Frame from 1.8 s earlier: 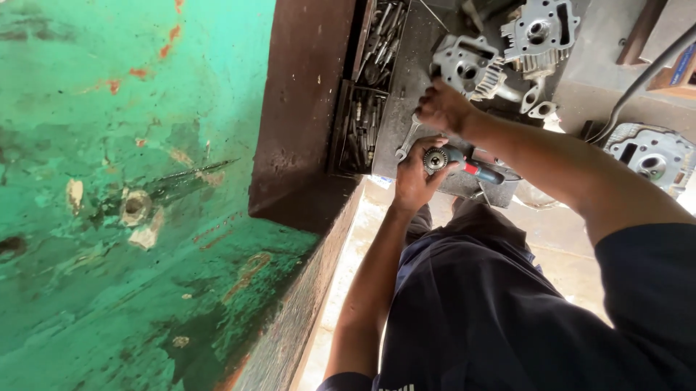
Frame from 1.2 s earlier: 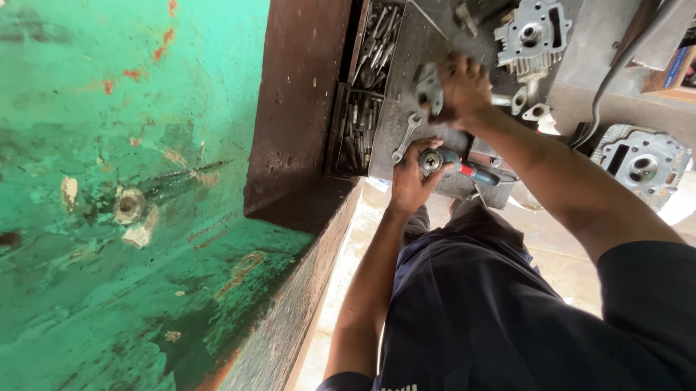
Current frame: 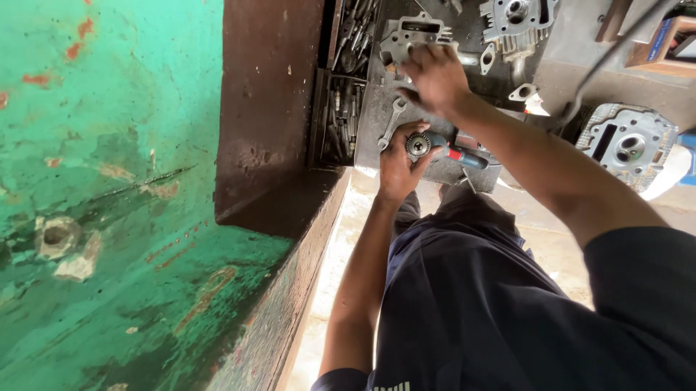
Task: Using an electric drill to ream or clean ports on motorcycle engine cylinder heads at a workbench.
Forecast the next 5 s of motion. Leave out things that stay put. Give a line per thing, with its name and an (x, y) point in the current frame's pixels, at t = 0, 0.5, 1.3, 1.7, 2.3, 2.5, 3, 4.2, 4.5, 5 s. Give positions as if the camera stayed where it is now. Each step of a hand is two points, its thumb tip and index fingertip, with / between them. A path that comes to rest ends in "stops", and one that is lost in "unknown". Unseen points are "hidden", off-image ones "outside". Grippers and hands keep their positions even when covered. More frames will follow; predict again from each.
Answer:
blue and red electric drill: (437, 148) (437, 147) (442, 151) (442, 148) (437, 136) (437, 135) (438, 134) (434, 138) (430, 139) (427, 133)
metal reamer bit: hidden hidden (446, 84) (466, 94) (502, 127) (493, 126) (476, 122) (404, 77) (400, 88) (400, 88)
right hand: (407, 92)/(407, 63) (448, 93)/(445, 89) (441, 100)/(448, 85) (488, 96)/(486, 95) (534, 133)/(523, 133) (527, 135)/(505, 145) (519, 128)/(502, 148) (411, 70)/(414, 61) (359, 25)/outside (357, 39)/(370, 8)

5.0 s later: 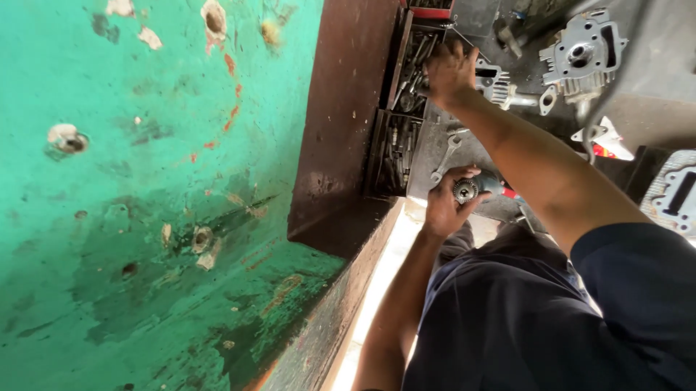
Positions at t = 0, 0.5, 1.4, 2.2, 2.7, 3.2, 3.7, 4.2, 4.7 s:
blue and red electric drill: (484, 187) (496, 187) (491, 192) (483, 192) (485, 193) (487, 200) (492, 195) (489, 201) (489, 191)
metal reamer bit: (423, 90) (461, 113) (480, 161) (473, 191) (470, 180) (467, 186) (467, 175) (461, 164) (459, 164)
left hand: (489, 195)/(470, 170) (498, 189)/(478, 164) (496, 186)/(472, 165) (491, 189)/(474, 167) (496, 189)/(484, 178) (492, 186)/(482, 183) (490, 169)/(481, 173) (487, 159)/(477, 164) (488, 163)/(476, 167)
right hand: (419, 93)/(433, 65) (458, 112)/(471, 92) (487, 175)/(486, 150) (483, 195)/(479, 180) (505, 202)/(509, 194) (511, 202)/(511, 200) (511, 201)/(510, 199) (508, 225)/(519, 223) (506, 231)/(523, 218)

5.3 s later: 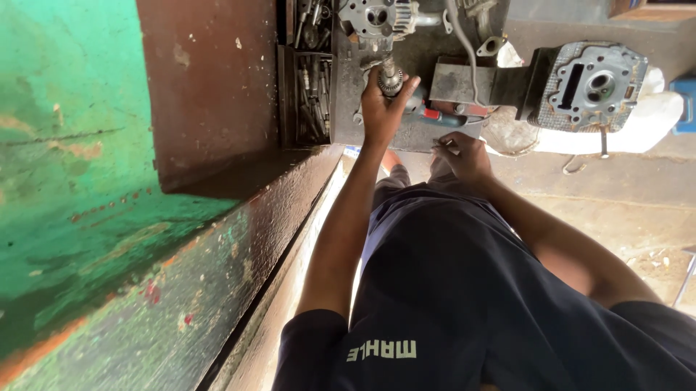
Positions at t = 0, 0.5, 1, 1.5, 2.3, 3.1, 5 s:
blue and red electric drill: (413, 103) (407, 95) (401, 97) (409, 103) (402, 110) stops
metal reamer bit: (388, 67) (395, 66) (395, 69) (393, 71) (375, 86) (365, 96) (383, 95)
drill chuck key: (442, 144) (405, 107) (394, 108) (396, 101) (400, 100) (398, 101) (406, 109)
left hand: (414, 80)/(400, 70) (410, 92)/(393, 69) (406, 91)/(386, 74) (404, 93)/(388, 72) (399, 115)/(375, 76) (397, 104)/(372, 88) (410, 118)/(380, 86)
right hand: (435, 148)/(442, 140) (414, 105)/(418, 93) (407, 106)/(404, 103) (421, 100)/(406, 97) (471, 15)/(459, 11) unknown

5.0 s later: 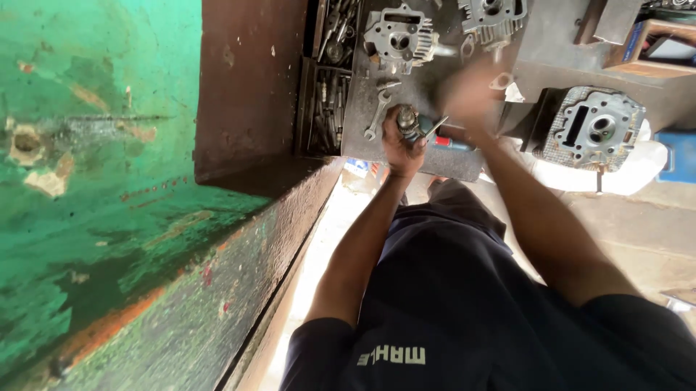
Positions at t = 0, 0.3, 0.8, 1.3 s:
right hand: (457, 83)/(470, 64) (486, 72)/(495, 68) (441, 115)/(438, 126) (434, 131)/(442, 109)

